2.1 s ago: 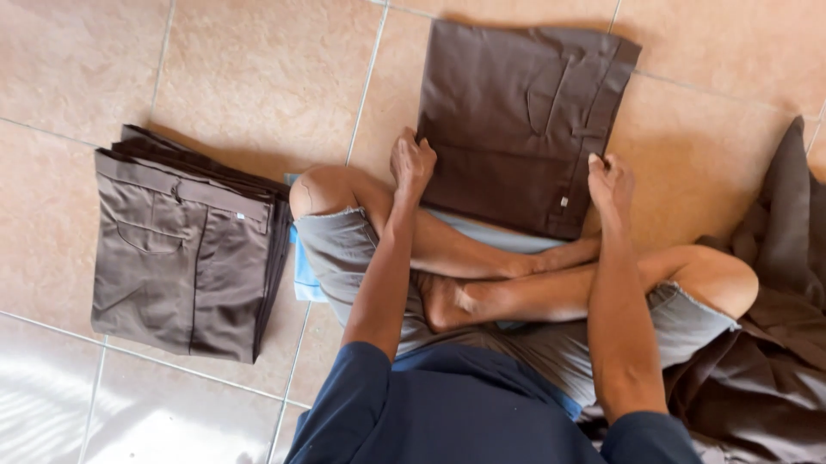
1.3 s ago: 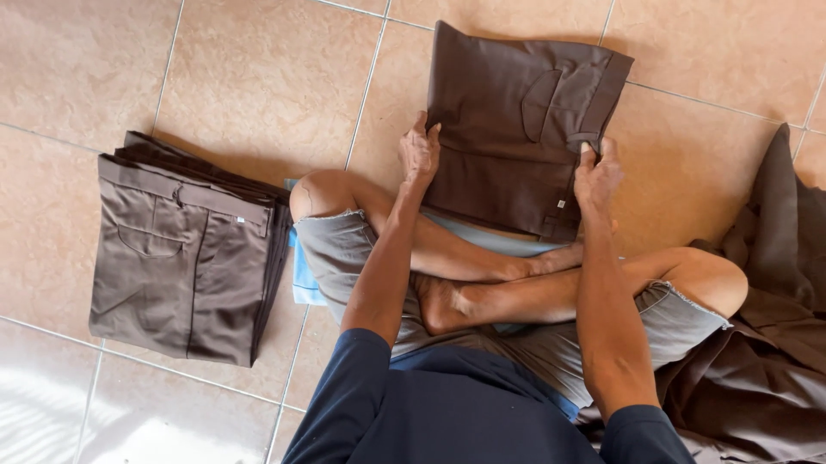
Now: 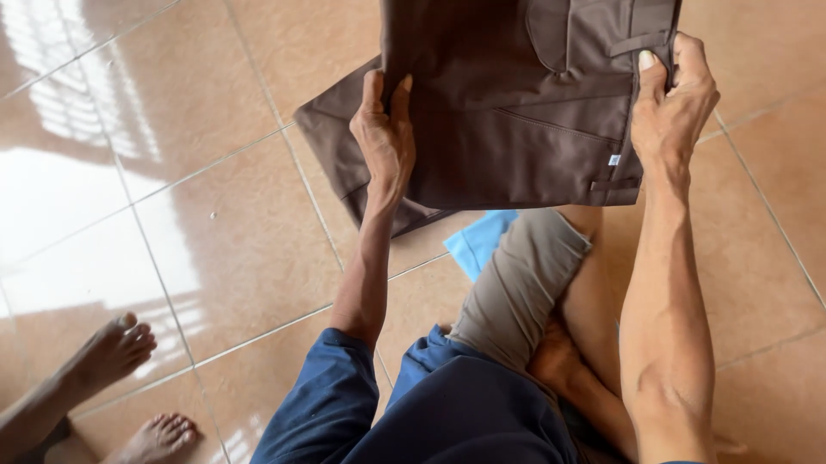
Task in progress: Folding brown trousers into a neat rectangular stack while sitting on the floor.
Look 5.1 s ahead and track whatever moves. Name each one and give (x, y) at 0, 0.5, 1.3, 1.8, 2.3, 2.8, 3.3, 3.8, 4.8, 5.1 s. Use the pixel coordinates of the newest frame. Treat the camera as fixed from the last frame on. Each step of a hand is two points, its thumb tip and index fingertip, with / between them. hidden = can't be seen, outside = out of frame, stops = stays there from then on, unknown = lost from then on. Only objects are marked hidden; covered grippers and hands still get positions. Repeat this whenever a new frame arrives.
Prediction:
brown trousers: (523, 84) (398, 86) (379, 107) (407, 136) stops
brown trousers: outside outside outside outside outside outside outside outside (761, 325) (762, 335)
left hand: (406, 84)/(400, 90) (304, 119)/(305, 126) (350, 145)/(307, 135) (574, 110)/(558, 75) outside outside outside outside (682, 276)/(652, 233) (689, 285)/(661, 242)
right hand: (656, 64)/(657, 46) (484, 35)/(485, 17) (487, 100)/(507, 76) (729, 180)/(767, 168) outside outside outside outside (736, 362)/(807, 378) (700, 358)/(760, 371)

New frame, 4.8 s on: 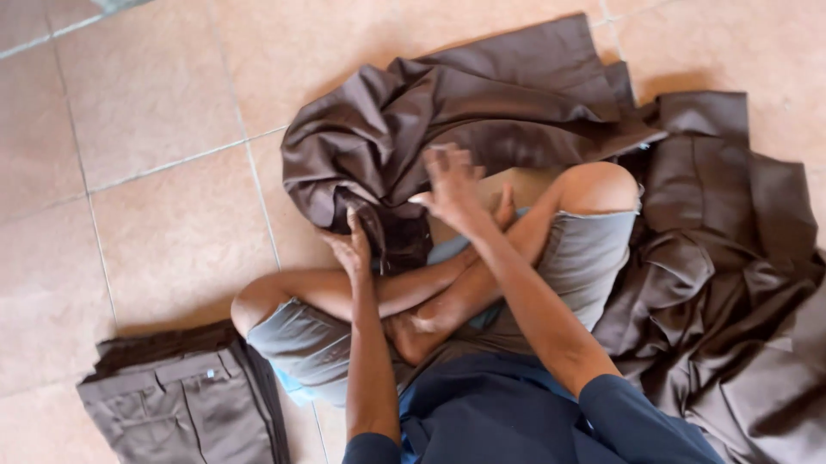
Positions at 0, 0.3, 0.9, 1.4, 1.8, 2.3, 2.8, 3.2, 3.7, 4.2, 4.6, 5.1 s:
brown trousers: (426, 129) (434, 128) (394, 174) (414, 156) (403, 155) (346, 166) (422, 160) (422, 160) (407, 171) (431, 137) (364, 174) (369, 175)
left hand: (352, 209)/(315, 220) (365, 200)/(330, 207) (327, 225)/(314, 211) (401, 243)/(366, 224) (387, 245)/(350, 212) (349, 277)/(344, 266) (302, 258)/(279, 261) (395, 210)/(362, 208) (231, 186)/(209, 162) (427, 218)/(426, 208) (268, 205)/(263, 196) (392, 217)/(367, 202)
right hand: (415, 199)/(430, 154) (442, 189)/(454, 149) (454, 201)/(452, 187) (416, 186)/(446, 117) (409, 177)/(424, 149) (342, 151)/(347, 137) (532, 129)/(540, 118) (514, 108)/(516, 117) (619, 67)/(615, 75) (474, 168)/(479, 132) (423, 233)/(435, 223) (423, 182)/(431, 179)

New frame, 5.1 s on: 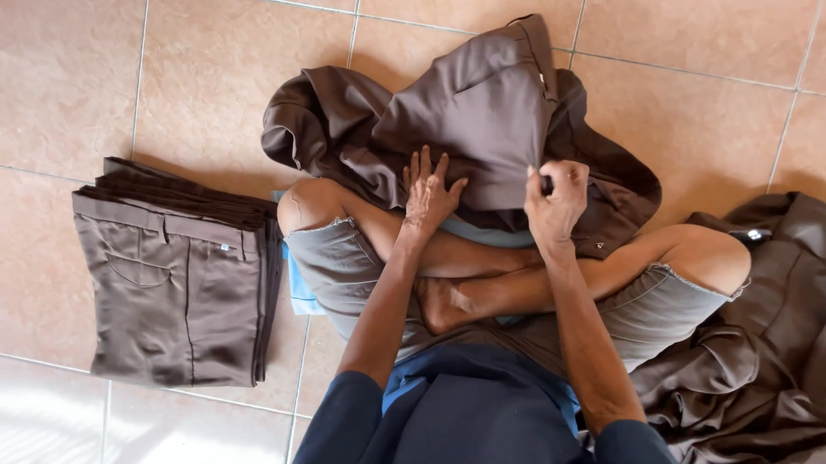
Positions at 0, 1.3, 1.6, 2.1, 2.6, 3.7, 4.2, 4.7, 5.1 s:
brown trousers: (458, 129) (471, 134) (462, 133) (468, 140) (455, 150) (464, 152) (458, 152) (466, 149) (467, 169)
left hand: (462, 183)/(443, 156) (452, 194)/(441, 153) (450, 196)/(439, 155) (453, 196)/(445, 153) (525, 243)/(508, 174) (390, 180)/(401, 184) (331, 158)/(347, 166) (331, 150)/(344, 160) (589, 230)/(575, 219)
right hand: (528, 169)/(539, 170) (536, 137)/(547, 112) (515, 146)/(525, 121) (555, 156)/(561, 130) (534, 238)/(527, 210) (594, 227)/(622, 185) (595, 235)/(583, 201) (614, 211)/(600, 205) (578, 254)/(582, 239)

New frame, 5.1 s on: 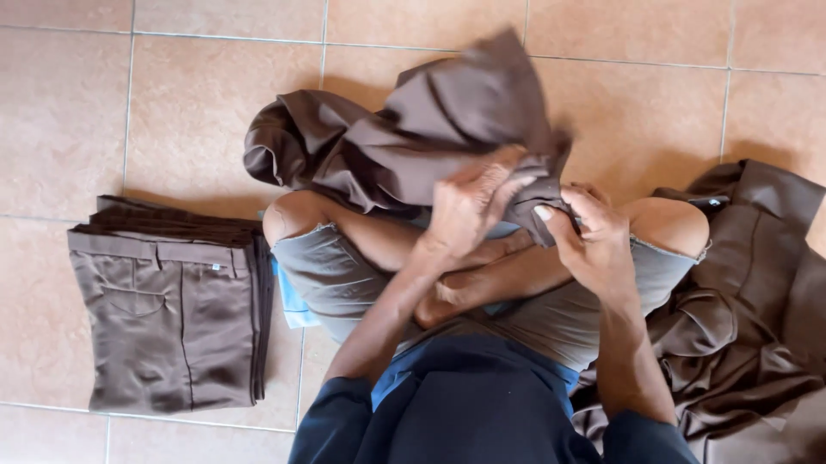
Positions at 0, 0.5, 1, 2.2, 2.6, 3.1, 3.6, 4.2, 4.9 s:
brown trousers: (426, 135) (408, 144) (398, 141) (519, 76) (504, 83) (502, 85) (486, 109) (490, 112) (487, 104)
left hand: (535, 173)/(524, 167) (484, 174)/(498, 155) (501, 185)/(498, 157) (346, 138)/(348, 149) (315, 140)/(317, 149) (322, 132)/(322, 140) (322, 134)/(319, 137) (320, 130)/(320, 132) (522, 162)/(527, 114)
right hand: (540, 211)/(541, 196) (541, 184)/(534, 174) (517, 163)/(514, 153) (564, 167)/(572, 172) (655, 163)/(680, 176) (577, 122)/(572, 108) (570, 167)/(562, 154) (562, 174)/(559, 171) (547, 131)/(542, 134)

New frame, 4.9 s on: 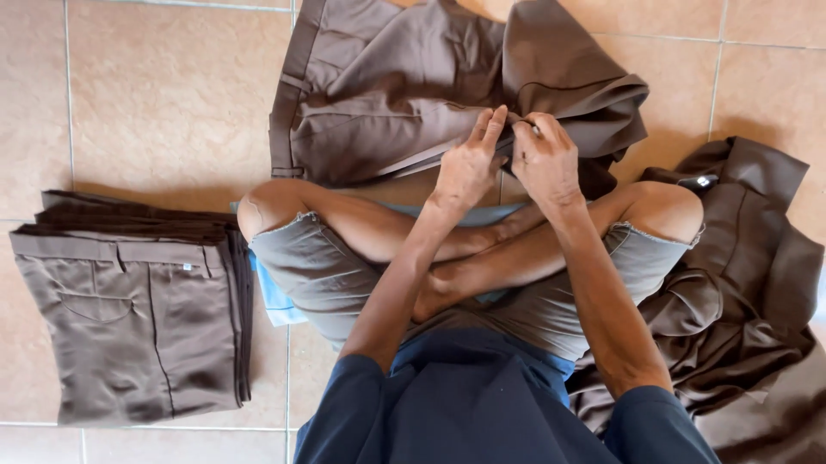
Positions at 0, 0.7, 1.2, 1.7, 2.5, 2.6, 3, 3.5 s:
brown trousers: (458, 97) (432, 105) (440, 30) (423, 91) (382, 86) (384, 87) (393, 91) (386, 91)
left hand: (496, 155)/(500, 107) (282, 61)/(289, 27) outside (264, 168)/(267, 156) (313, 141)/(312, 130) (320, 145)/(318, 131) (373, 150)/(363, 119) (367, 152)/(352, 119)
right hand: (521, 125)/(516, 128) (549, 130)/(552, 114) (718, 21)/outside (517, 145)/(517, 146) (541, 137)/(564, 132) (535, 138)/(554, 134) (554, 125)/(556, 132) (539, 128)/(545, 127)

